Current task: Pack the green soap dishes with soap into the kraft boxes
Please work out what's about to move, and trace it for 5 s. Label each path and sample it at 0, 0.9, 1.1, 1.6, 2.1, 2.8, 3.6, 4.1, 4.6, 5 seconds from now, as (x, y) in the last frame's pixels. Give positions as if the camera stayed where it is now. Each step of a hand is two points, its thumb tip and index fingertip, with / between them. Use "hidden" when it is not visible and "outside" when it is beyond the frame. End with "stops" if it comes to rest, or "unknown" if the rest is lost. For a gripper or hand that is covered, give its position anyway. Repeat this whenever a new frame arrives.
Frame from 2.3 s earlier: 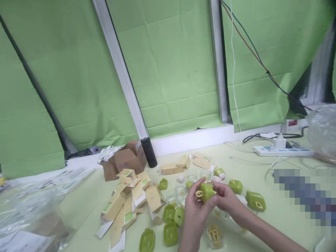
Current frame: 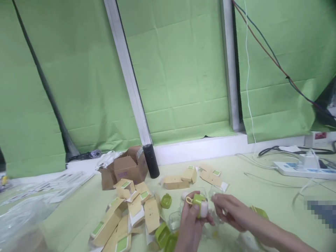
green soap dish lid: (198, 204) (205, 222) (206, 223) (205, 223) (193, 202) (211, 214) (218, 215) (217, 213) (204, 227) (213, 237)
pink soap bar: (204, 209) hidden hidden (218, 230) (228, 185) (234, 198) stops
left hand: (198, 200)/(199, 193) (219, 227)/(207, 213) (220, 231)/(209, 214) (222, 235)/(209, 210) (192, 198)/(181, 188) (209, 212)/(208, 202) (215, 217)/(218, 204) (220, 224)/(214, 202) (207, 229)/(210, 225) (214, 231)/(212, 223)
right hand: (210, 192)/(219, 215) (214, 219)/(224, 238) (217, 225)/(227, 243) (214, 220)/(225, 237) (225, 193)/(223, 183) (218, 211)/(221, 220) (220, 212)/(227, 224) (222, 221)/(229, 225) (235, 222)/(224, 219) (264, 216)/(268, 212)

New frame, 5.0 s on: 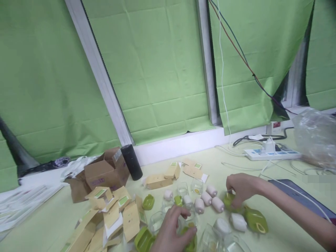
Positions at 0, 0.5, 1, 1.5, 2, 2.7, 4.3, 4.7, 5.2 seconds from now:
green soap dish lid: (190, 237) (191, 244) stops
green soap dish lid: (230, 202) (184, 211) (182, 215) (185, 219) (182, 207) (189, 211) (195, 222) (151, 217) hidden
white soap bar: hidden (181, 222) (185, 224) (188, 231) (193, 217) hidden (220, 198) stops
red-handled hook tool: hidden (204, 202) (193, 215) (195, 226) hidden hidden hidden hidden hidden
left hand: (192, 228)/(191, 220) (179, 202)/(184, 203) (191, 218)/(183, 204) (196, 236)/(185, 208) (182, 207)/(180, 200) (184, 209)/(193, 203) (204, 244)/(196, 208) (157, 227)/(147, 203) unknown
right hand: (236, 203)/(239, 199) (199, 200)/(202, 209) (192, 212)/(200, 224) (194, 220)/(203, 232) (191, 219)/(196, 219) (191, 214)/(192, 222) (196, 227)/(197, 229) outside (264, 229)/(250, 210)

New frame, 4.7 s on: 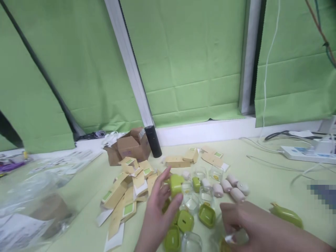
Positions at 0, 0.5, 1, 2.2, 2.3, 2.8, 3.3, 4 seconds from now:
green soap dish lid: (287, 216) (287, 214) (230, 198) (203, 198) (203, 198) (199, 195) (200, 188) (207, 190)
pink soap bar: hidden hidden hidden (211, 208) (211, 208) (209, 203) (227, 181) hidden
right hand: (238, 245)/(235, 242) (297, 225)/(281, 204) (232, 212)/(228, 192) (214, 195)/(225, 209) (214, 195)/(226, 209) (215, 191)/(222, 206) (227, 193)/(224, 185) (216, 188)/(216, 195)

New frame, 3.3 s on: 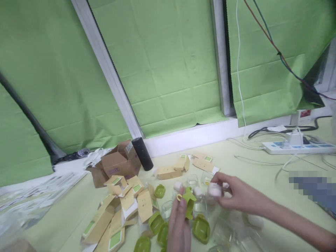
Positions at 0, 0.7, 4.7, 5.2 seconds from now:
green soap dish lid: (201, 229) (201, 229) (201, 229) (194, 229)
green soap dish lid: (188, 203) (196, 204) hidden (141, 223)
green soap dish lid: (178, 240) (178, 240) (178, 240) (185, 234)
green soap dish lid: (156, 223) (156, 223) (156, 223) (158, 215)
left hand: (181, 198)/(182, 185) (190, 202)/(196, 199) unknown
right hand: (216, 203)/(213, 194) (204, 199)/(206, 207) (251, 200)/(243, 189) (214, 246)/(201, 229)

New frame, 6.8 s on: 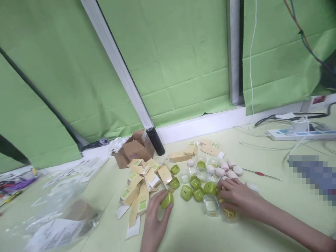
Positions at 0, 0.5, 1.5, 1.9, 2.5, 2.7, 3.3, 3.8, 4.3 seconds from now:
pink soap bar: (231, 165) (231, 165) (231, 165) (231, 165) (231, 165) (231, 165) (231, 165) (227, 160) (223, 154)
green soap dish lid: (167, 201) (207, 180) (212, 184) (212, 186) (212, 188) (211, 189) (214, 192) (195, 182) (201, 181)
left hand: (170, 204)/(168, 193) (200, 176)/(205, 174) (213, 192)/(208, 183) (207, 187)/(207, 185) (209, 190)/(200, 190) (206, 187)/(202, 188) (202, 186)/(202, 197) (189, 177)/(192, 176) (193, 177)/(198, 175)
right hand: (222, 203)/(220, 203) (208, 179)/(207, 181) (213, 183)/(209, 185) (213, 183)/(214, 187) (209, 194)/(205, 177) (210, 196)/(204, 179) (219, 200)/(210, 181) (221, 163)/(217, 160) (221, 157)/(219, 153)

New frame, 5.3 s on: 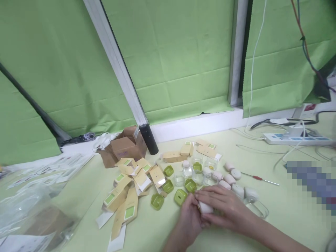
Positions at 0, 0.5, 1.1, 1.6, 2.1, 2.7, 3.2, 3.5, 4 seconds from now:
pink soap bar: (206, 206) (206, 207) (215, 186) (209, 208) (208, 209) (202, 202) (203, 202) (201, 201) (204, 198)
green soap dish lid: (200, 201) (201, 210) (203, 200) (204, 211) (202, 203) (200, 195) (201, 198) (199, 197) (203, 204)
left hand: (200, 198)/(201, 200) (200, 199)/(205, 201) (197, 198)/(206, 199) (202, 200)/(208, 200) (202, 201)/(206, 204) (204, 198)/(205, 193) (211, 202)/(205, 200) (210, 201)/(204, 197) (196, 187)/(208, 197)
right hand: (206, 212)/(193, 197) (207, 217)/(198, 200) (217, 194)/(211, 180) (209, 211)/(197, 200) (210, 211)/(197, 201) (213, 203)/(203, 187) (217, 205)/(211, 206) (213, 204)/(208, 204) (213, 198)/(207, 193)

